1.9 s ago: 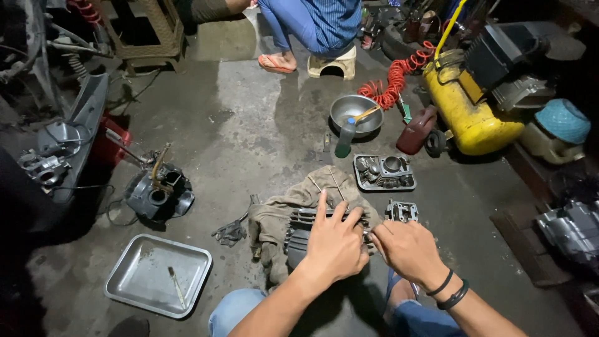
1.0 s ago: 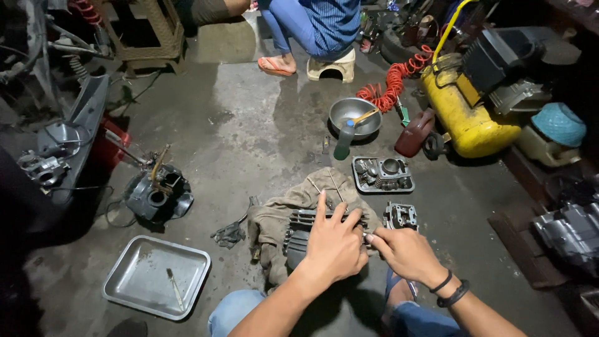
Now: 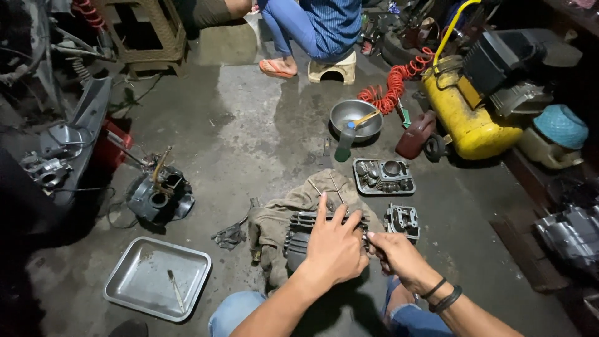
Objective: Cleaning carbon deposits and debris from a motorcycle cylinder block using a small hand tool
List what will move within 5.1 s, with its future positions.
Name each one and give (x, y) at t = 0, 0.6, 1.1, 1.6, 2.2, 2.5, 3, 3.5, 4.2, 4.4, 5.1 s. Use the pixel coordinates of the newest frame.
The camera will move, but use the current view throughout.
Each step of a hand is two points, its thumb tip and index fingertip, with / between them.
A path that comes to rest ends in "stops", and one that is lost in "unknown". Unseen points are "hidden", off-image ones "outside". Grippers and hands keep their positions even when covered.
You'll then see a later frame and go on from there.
right hand: (373, 232)/(375, 253) (378, 241)/(377, 234) (372, 241)/(376, 241) (372, 236)/(377, 250) (372, 246)/(376, 235) (374, 238)/(378, 231) (371, 229)/(379, 253) (377, 240)/(379, 233) (373, 246)/(381, 241) (376, 249)/(378, 235) (369, 241)/(377, 244)

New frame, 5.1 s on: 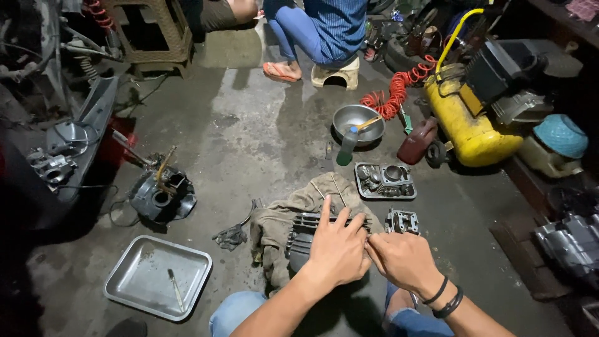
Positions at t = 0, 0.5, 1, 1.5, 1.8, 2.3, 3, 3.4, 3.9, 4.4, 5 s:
finned metal cylinder head: (325, 244) (324, 244) (325, 244) (325, 244) (324, 248) (325, 248) (344, 262) (347, 266) (326, 255) (316, 248) (311, 234)
small metal hand tool: (370, 241) (369, 239) (372, 236) (367, 236) (365, 236) (360, 235) (391, 247) (403, 250) (400, 232) (390, 219) (392, 225)
left hand: (368, 251)/(356, 234) (366, 251)/(356, 233) (367, 251)/(358, 233) (368, 250)/(358, 233) (367, 254)/(357, 234) (319, 210)/(317, 189) (374, 251)/(360, 235) (380, 257)/(365, 241) (320, 232)/(320, 221) (307, 219)/(310, 212) (297, 200)/(301, 197)
right hand: (370, 244)/(378, 247) (375, 239)/(386, 256) (379, 245)/(379, 235) (381, 244)/(377, 235) (371, 241)/(376, 237) (370, 233)/(381, 258) (401, 239)/(404, 261) (419, 249)/(419, 268) (421, 239)/(415, 245) (413, 230)/(407, 229) (413, 236)/(409, 234)

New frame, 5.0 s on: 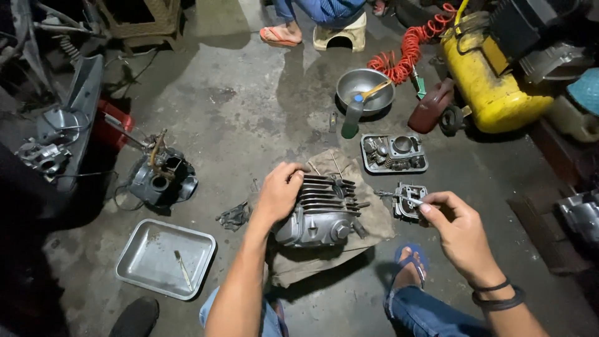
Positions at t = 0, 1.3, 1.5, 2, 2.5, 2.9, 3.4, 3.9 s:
finned metal cylinder head: (315, 210) (314, 212) (290, 226) (276, 234) (281, 234) (284, 232) (284, 230) (289, 227)
small metal hand tool: (402, 198) (345, 163) (321, 181) (318, 190) (306, 216) (302, 221) (296, 213) hidden
left hand: (299, 175)/(304, 172) (315, 210)/(296, 174) (281, 225)/(266, 194) (264, 228)/(257, 205) (266, 225)/(262, 203) (271, 222)/(268, 200) (274, 220)/(268, 198) (285, 218)/(276, 194)
right hand: (426, 209)/(420, 207) (364, 172)/(358, 174) (341, 190)/(336, 186) (343, 195)/(338, 189) (322, 220)/(321, 211) (318, 231)/(307, 215) (302, 215)/(315, 219) (309, 227)/(307, 214)

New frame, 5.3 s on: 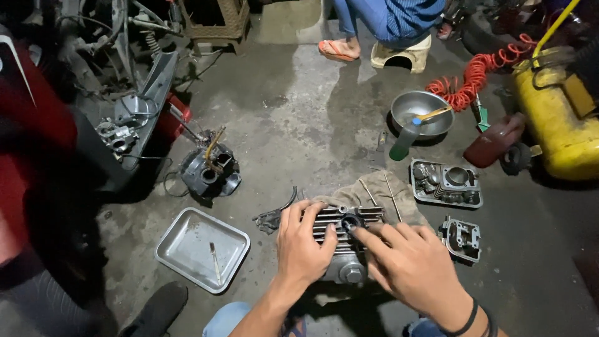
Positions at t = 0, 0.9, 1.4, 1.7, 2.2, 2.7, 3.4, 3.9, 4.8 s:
small metal hand tool: (350, 227) (361, 232) (365, 234) (363, 232) (361, 228) stops
left hand: (331, 229)/(323, 204) (340, 231)/(330, 206) (344, 234)/(334, 207) (345, 236)/(337, 210) (342, 232)/(332, 207) (338, 232)/(330, 208) (335, 231)/(328, 209) (332, 230)/(322, 205) (338, 231)/(330, 209)
right hand: (370, 250)/(360, 224) (369, 231)/(381, 236) (367, 240)/(379, 228) (372, 243)/(367, 222) (367, 228)/(381, 237) (369, 240)/(364, 227) (367, 226)/(379, 238) (369, 242)/(369, 222) (369, 225)/(378, 235)

